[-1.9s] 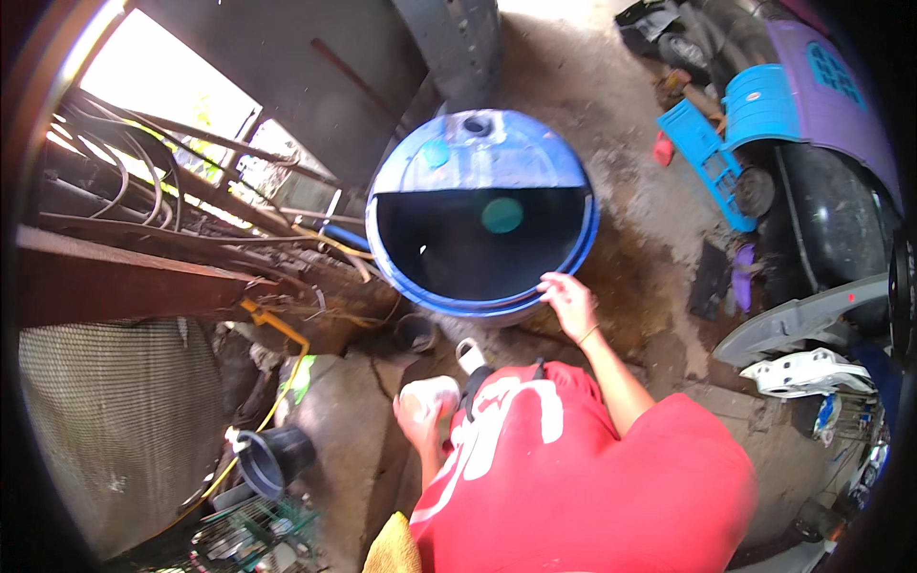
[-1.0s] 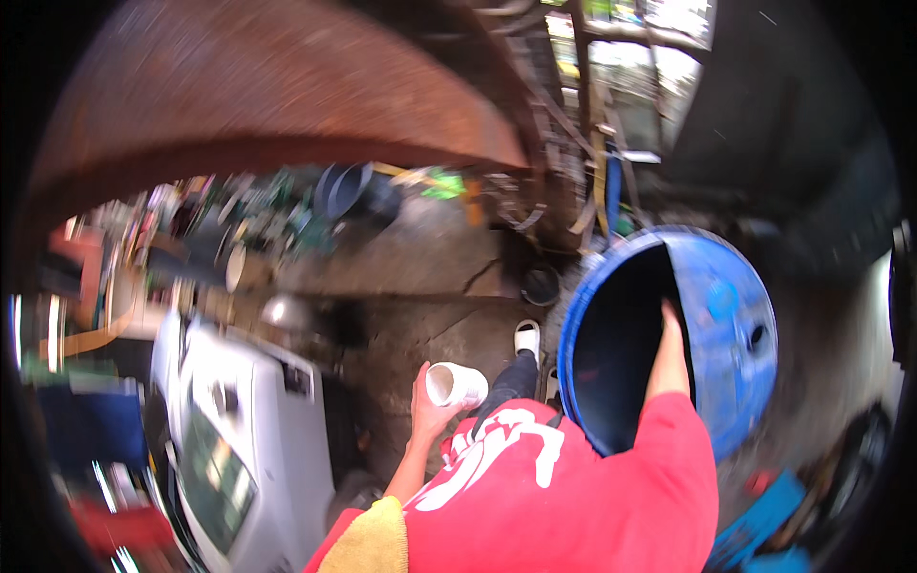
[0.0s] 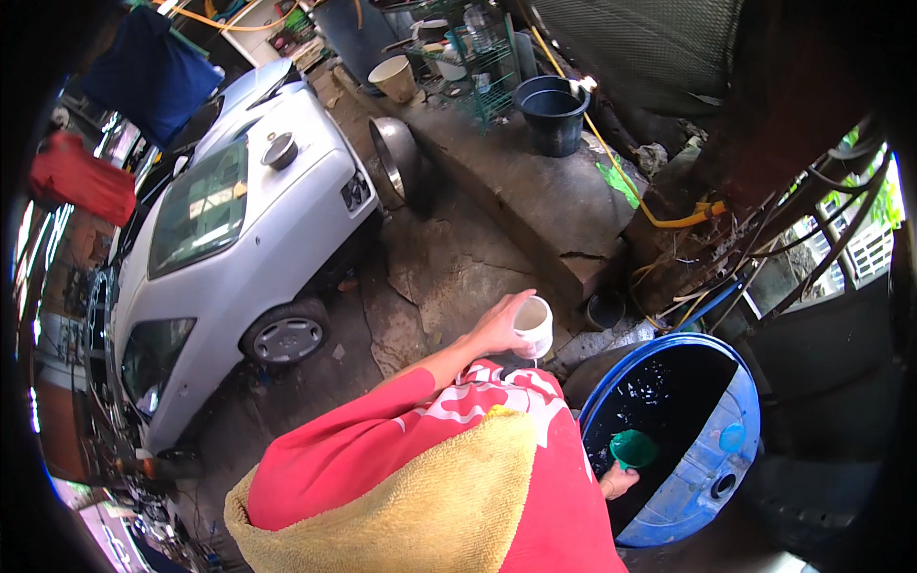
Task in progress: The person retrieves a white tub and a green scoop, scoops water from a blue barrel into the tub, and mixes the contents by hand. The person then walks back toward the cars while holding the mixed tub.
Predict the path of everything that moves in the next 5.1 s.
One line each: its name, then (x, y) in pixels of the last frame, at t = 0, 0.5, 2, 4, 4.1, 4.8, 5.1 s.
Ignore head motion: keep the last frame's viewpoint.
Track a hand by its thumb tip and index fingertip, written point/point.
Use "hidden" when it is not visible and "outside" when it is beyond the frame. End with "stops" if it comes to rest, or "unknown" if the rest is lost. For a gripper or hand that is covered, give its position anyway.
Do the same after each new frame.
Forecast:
white plastic tub with orange label: (532, 327) (519, 345) (556, 355) (588, 367) (587, 367) (549, 319) (505, 306)
green plastic water scoop: (632, 450) (616, 434) (644, 430) (666, 401) (666, 402) (635, 432) (635, 435)
left hand: (528, 343)/(531, 290) (518, 365)/(514, 313) (554, 380)/(570, 330) (574, 388)/(605, 339) (574, 387)/(605, 340) (548, 341)/(547, 285) (508, 330)/(500, 278)
right hand: (618, 461)/(624, 472) (626, 426)/(618, 427) (612, 467)/(646, 451) (634, 451)/(666, 437) (634, 452)/(665, 439) (624, 452)/(639, 445) (625, 449)/(636, 445)

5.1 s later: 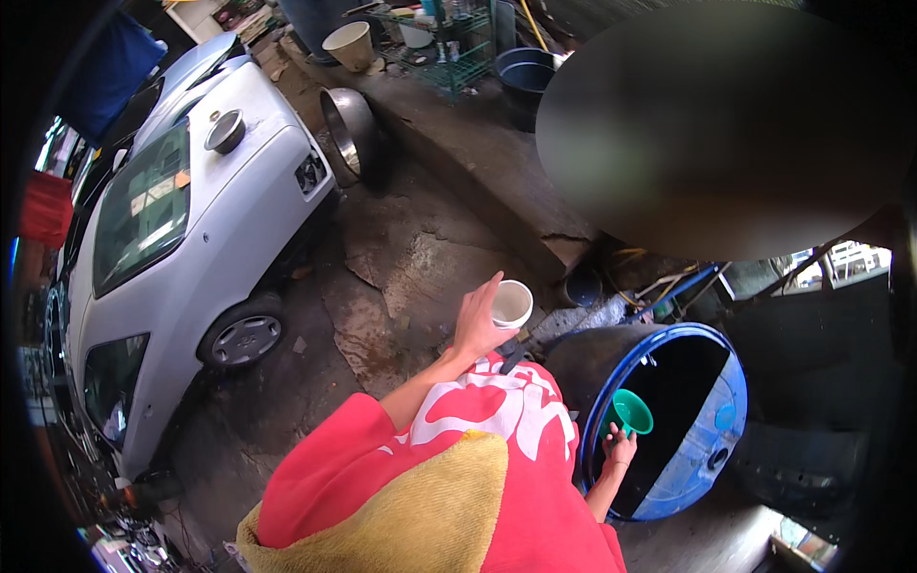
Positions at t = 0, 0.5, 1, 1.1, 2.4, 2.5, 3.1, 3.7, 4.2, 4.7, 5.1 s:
white plastic tub with orange label: (510, 305) (506, 264) (498, 194) (492, 186) (504, 206) (504, 208) (473, 197) (446, 202) (410, 169) (389, 130) (360, 83)
green plastic water scoop: (629, 414) (681, 383) (572, 196) (540, 172) (559, 197) (556, 198) (632, 261) (650, 410) hidden hidden hidden
left hand: (514, 329)/(506, 276) (499, 286)/(514, 229) (492, 221)/(499, 155) (489, 213)/(490, 145) (498, 236)/(506, 166) (499, 237)/(507, 168) (476, 225)/(463, 171) (456, 223)/(437, 179) (417, 191)/(395, 150) (354, 171)/(340, 166) (341, 124)/(344, 131)
right hand: (622, 429)/(631, 423) (657, 404)/(677, 406) (582, 261)/(599, 227) (562, 239)/(573, 198) (562, 271)/(575, 230) (561, 271)/(575, 229) (621, 312)/(639, 303) (668, 421)/(665, 407) (437, 198)/(456, 158) (389, 147)/(396, 114) (365, 98)/(362, 70)

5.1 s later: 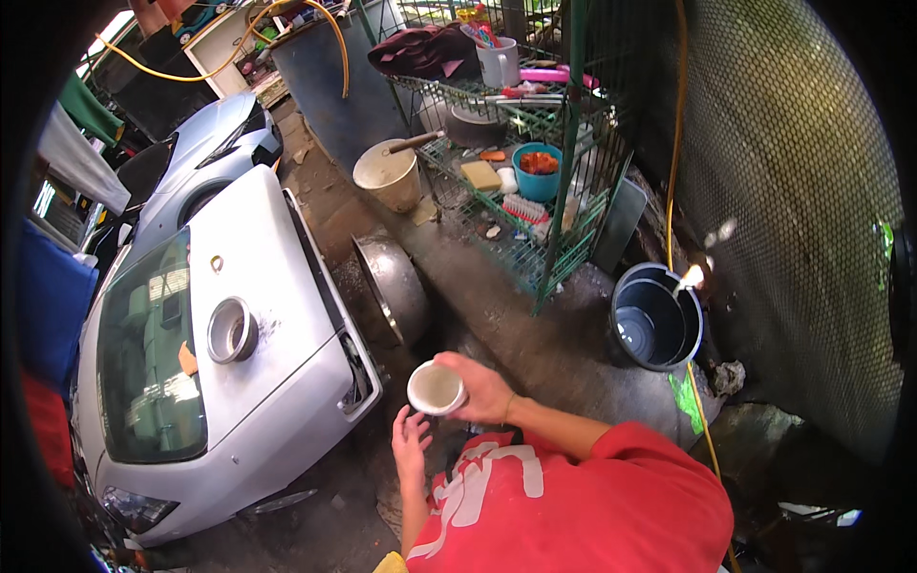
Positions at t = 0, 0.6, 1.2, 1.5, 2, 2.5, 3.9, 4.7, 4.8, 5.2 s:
white plastic tub with orange label: (437, 388) (420, 378) (425, 378) (428, 387) (410, 376) (415, 376) outside outside outside outside
left hand: (406, 419)/(407, 409) (379, 371)/(414, 360) (378, 370)/(400, 356) (386, 375)/(397, 365) (353, 374)/(381, 350) (376, 388)/(388, 363) outside outside outside outside
right hand: (447, 416)/(437, 361) (447, 391)/(428, 336) (462, 390)/(438, 379) (459, 394)/(445, 391) (451, 388)/(427, 384) (459, 372)/(439, 375) outside outside outside outside

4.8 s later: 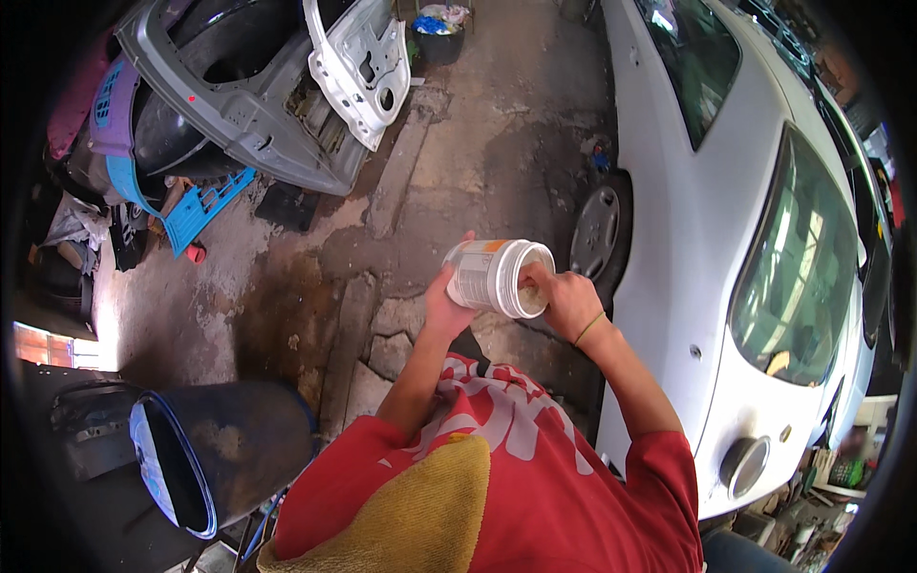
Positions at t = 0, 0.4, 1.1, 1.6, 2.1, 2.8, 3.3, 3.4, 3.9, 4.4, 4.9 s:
white plastic tub with orange label: (499, 276) (472, 160) (485, 81) (498, 27) (495, 1) (523, 8) outside outside outside outside outside
left hand: (438, 257)/(475, 235) (431, 139)/(453, 136) (447, 65)/(472, 71) (477, 16)/(477, 22) outside (505, 2)/(519, 6) outside outside outside outside outside
right hand: (543, 298)/(526, 278) (509, 162)/(487, 138) (512, 75)/(499, 69) (527, 31)/(520, 29) (518, 1)/outside outside outside outside outside outside outside

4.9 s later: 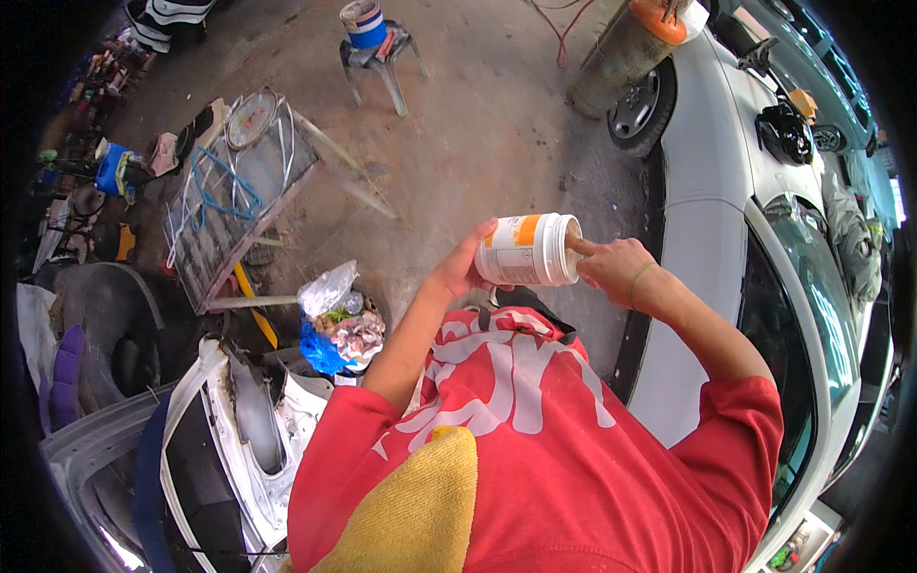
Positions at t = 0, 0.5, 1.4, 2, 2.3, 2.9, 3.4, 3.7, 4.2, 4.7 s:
white plastic tub with orange label: (527, 251) (539, 173) (522, 46) (502, 4) (510, 11) (519, 7) (514, 9) (517, 7) (509, 14) (516, 19)
left hand: (490, 217)/(518, 237) (499, 147)/(528, 163) (488, 24)/(511, 44) outside/(491, 5) outside/(495, 9) outside/(502, 4) outside/(500, 3) outside outside/(495, 2) outside/(508, 10)
right hand: (614, 282)/(597, 279) (614, 196)/(603, 189) (568, 49)/(552, 43) (545, 7)/outside (550, 4)/outside (553, 4)/outside (554, 6)/outside (556, 14)/(544, 3) (554, 12)/outside (552, 17)/(538, 9)

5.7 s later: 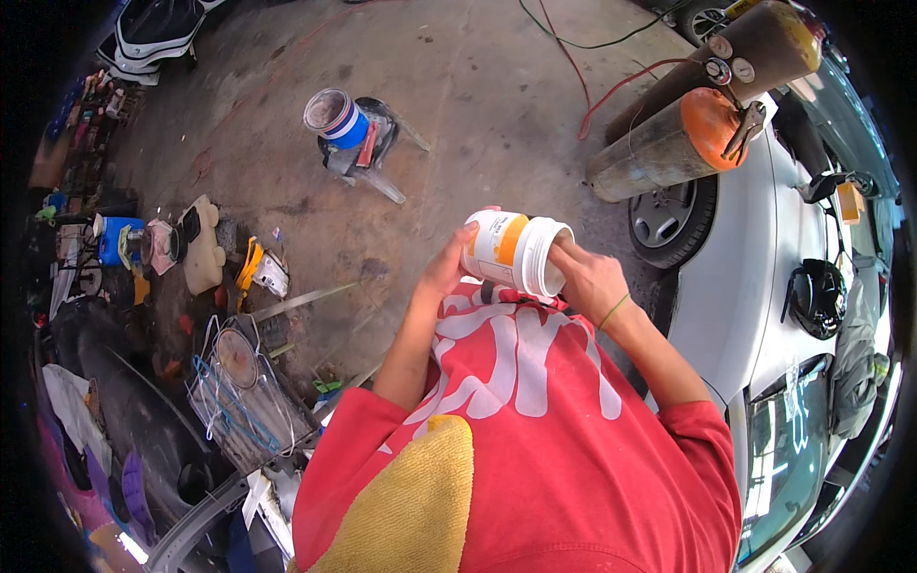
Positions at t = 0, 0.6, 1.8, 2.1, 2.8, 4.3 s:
white plastic tub with orange label: (517, 254) (520, 263) (481, 235) (449, 248) (475, 259) (508, 270)
left hand: (472, 224)/(496, 214) (478, 234)/(498, 223) (432, 237)/(449, 212) (424, 235)/(458, 210) (423, 242)/(454, 217) (451, 238)/(483, 218)
right hand: (560, 276)/(548, 245) (558, 293)/(549, 268) (579, 275)/(572, 241) (543, 295)/(540, 269) (482, 331)/(469, 277) (496, 265)/(482, 250)

